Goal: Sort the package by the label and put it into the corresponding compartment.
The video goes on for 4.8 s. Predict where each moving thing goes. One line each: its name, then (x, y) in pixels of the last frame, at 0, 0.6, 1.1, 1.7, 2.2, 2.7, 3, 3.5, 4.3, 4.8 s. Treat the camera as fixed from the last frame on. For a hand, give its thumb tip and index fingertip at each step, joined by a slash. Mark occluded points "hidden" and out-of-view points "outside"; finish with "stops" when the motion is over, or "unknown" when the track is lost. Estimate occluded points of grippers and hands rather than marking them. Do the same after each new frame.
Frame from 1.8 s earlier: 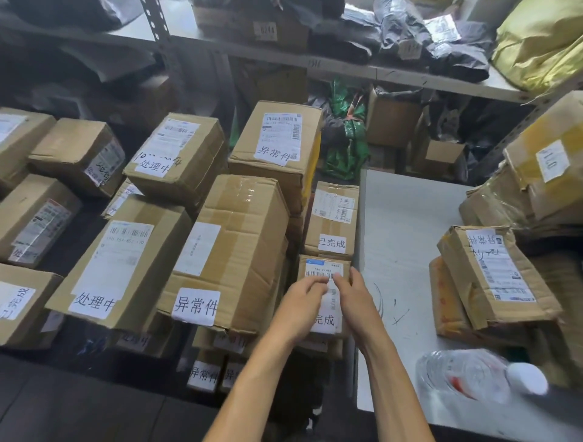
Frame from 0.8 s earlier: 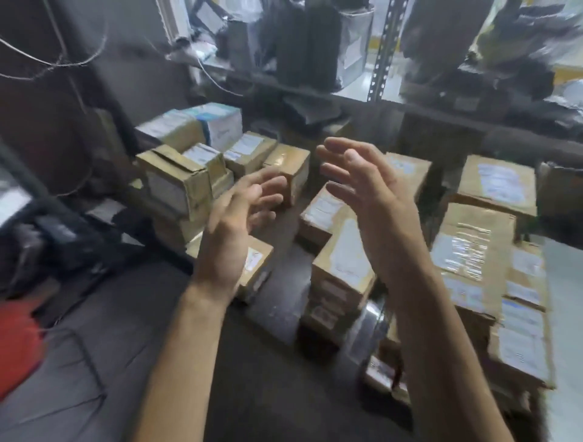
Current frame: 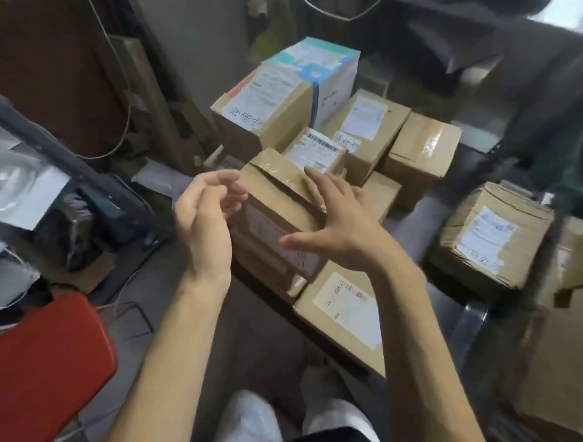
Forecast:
creased 已完成 box with red-marked label: (282, 211) (301, 226) (436, 347) outside hidden hidden outside outside outside outside
left hand: (222, 192)/(241, 178) (272, 178)/(268, 152) (445, 311)/(420, 277) outside unknown
right hand: (279, 238)/(303, 163) (315, 254)/(366, 200) (480, 412)/(479, 356) outside unknown

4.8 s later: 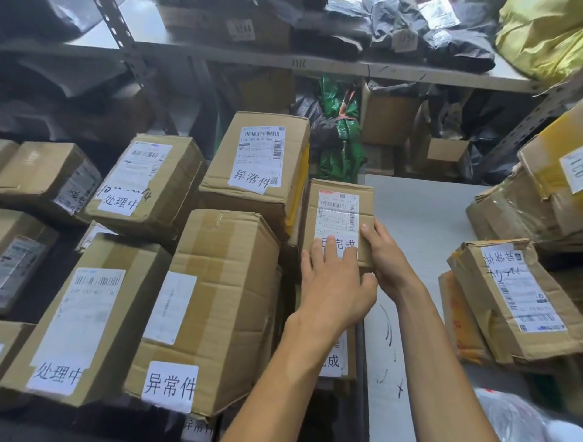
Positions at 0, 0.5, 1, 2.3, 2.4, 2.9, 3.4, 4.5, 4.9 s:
creased 已完成 box with red-marked label: (339, 224) (339, 222) (351, 230) stops
long taped 处理中 box: (23, 260) (23, 260) (23, 260) (23, 260) (23, 260) (34, 247) (50, 252) outside outside
left hand: (364, 267)/(351, 241) (365, 248)/(353, 235) (207, 304)/(236, 251) outside outside outside outside outside outside
right hand: (360, 225)/(353, 216) (372, 242)/(362, 230) (264, 276)/(223, 256) outside outside outside/(14, 237) outside/(34, 238) outside outside

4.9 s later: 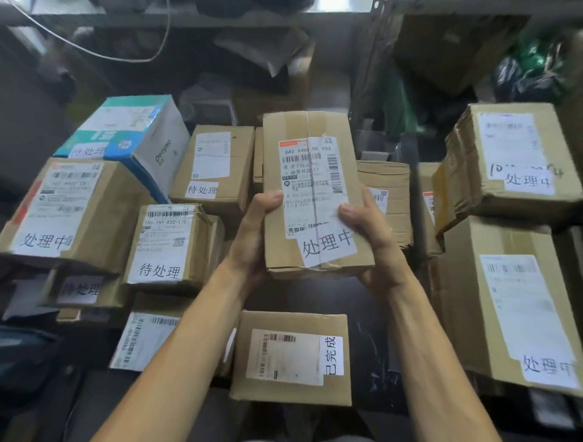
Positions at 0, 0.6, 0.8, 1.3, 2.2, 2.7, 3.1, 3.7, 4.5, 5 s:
long taped 处理中 box: (314, 193) (429, 227) (530, 251) outside outside (555, 270) (536, 275) (543, 277) (529, 272) (517, 275)
left hand: (283, 198)/(323, 190) (309, 186)/(346, 201) (414, 184)/(454, 216) outside outside (580, 254)/(519, 229) (539, 241)/(531, 245) (516, 242)/(518, 225) (521, 252)/(502, 224) outside
right hand: (336, 214)/(330, 181) (468, 286)/(473, 222) outside outside outside outside outside/(581, 272) outside/(560, 265) outside outside

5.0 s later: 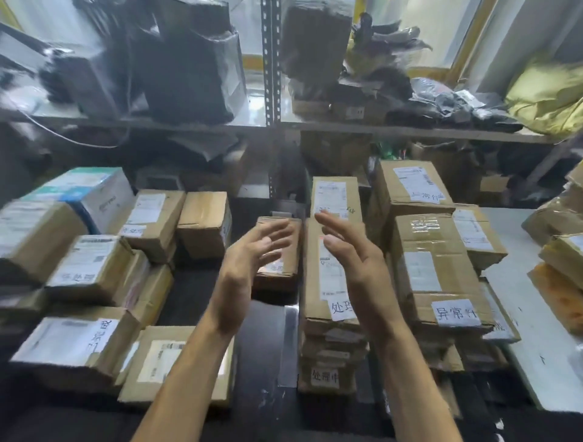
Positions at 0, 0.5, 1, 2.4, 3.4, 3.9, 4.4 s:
flat 已完成 box with faded label: (178, 365) (178, 365) (193, 363) (206, 341) (226, 354) outside outside
left hand: (267, 239)/(290, 223) (142, 279)/(167, 265) (181, 338)/(189, 322) (197, 316)/(175, 309) (206, 273)/(246, 299) (438, 275)/(460, 280) (532, 166)/(567, 190)
right hand: (324, 237)/(313, 212) (196, 275)/(182, 261) (216, 341)/(239, 327) (227, 312)/(224, 336) (282, 325)/(300, 272) (563, 381)/(486, 290) outside

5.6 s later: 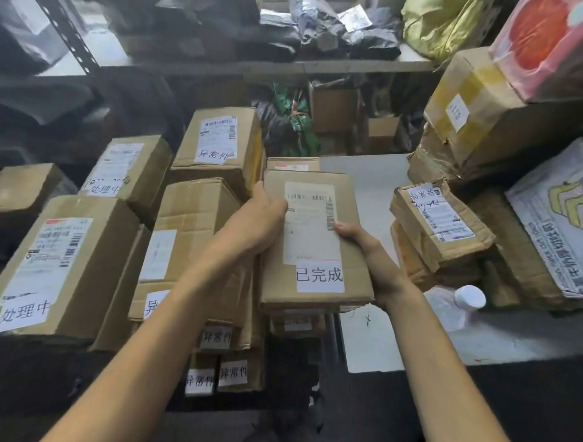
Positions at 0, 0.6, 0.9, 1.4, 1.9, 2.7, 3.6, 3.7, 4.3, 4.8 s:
flat 已完成 box with faded label: (312, 239) (300, 268) (291, 267) (294, 265) (286, 267) stops
left hand: (289, 200)/(274, 192) (266, 233)/(252, 222) (277, 243)/(264, 215) (286, 245)/(262, 204) (291, 225)/(271, 193) outside outside outside outside outside
right hand: (332, 225)/(318, 227) (316, 255)/(308, 256) (309, 248)/(309, 249) (309, 241)/(308, 243) (323, 221)/(325, 221) outside outside outside outside outside

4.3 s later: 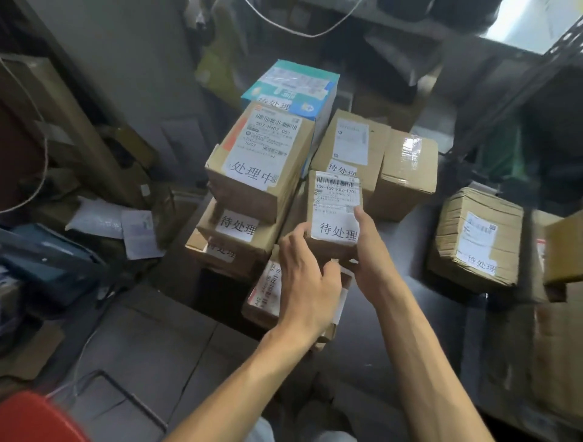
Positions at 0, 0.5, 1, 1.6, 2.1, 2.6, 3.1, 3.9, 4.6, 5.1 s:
small 待处理 box with barcode label: (333, 214) (411, 222) outside (479, 296) (459, 297) (444, 309) (454, 300) stops
处理中 box with orange tape: (260, 157) (260, 157) (260, 157) (260, 157) (260, 157) (260, 157) (260, 157) (260, 157) (274, 158) (438, 241)
left hand: (329, 265)/(314, 226) (405, 229)/(393, 205) outside (497, 297)/(490, 293) (474, 290)/(457, 286) (448, 295)/(429, 289) (453, 282)/(432, 263) (237, 130)/(226, 125) (251, 142)/(264, 150) (436, 215)/(395, 191)
right hand: (353, 207)/(334, 210) (429, 237)/(429, 210) outside (502, 297)/(506, 283) (483, 290)/(489, 286) (467, 296)/(465, 292) (488, 271)/(496, 264) (317, 157)/(322, 153) (283, 153)/(304, 149) (474, 252)/(484, 216)

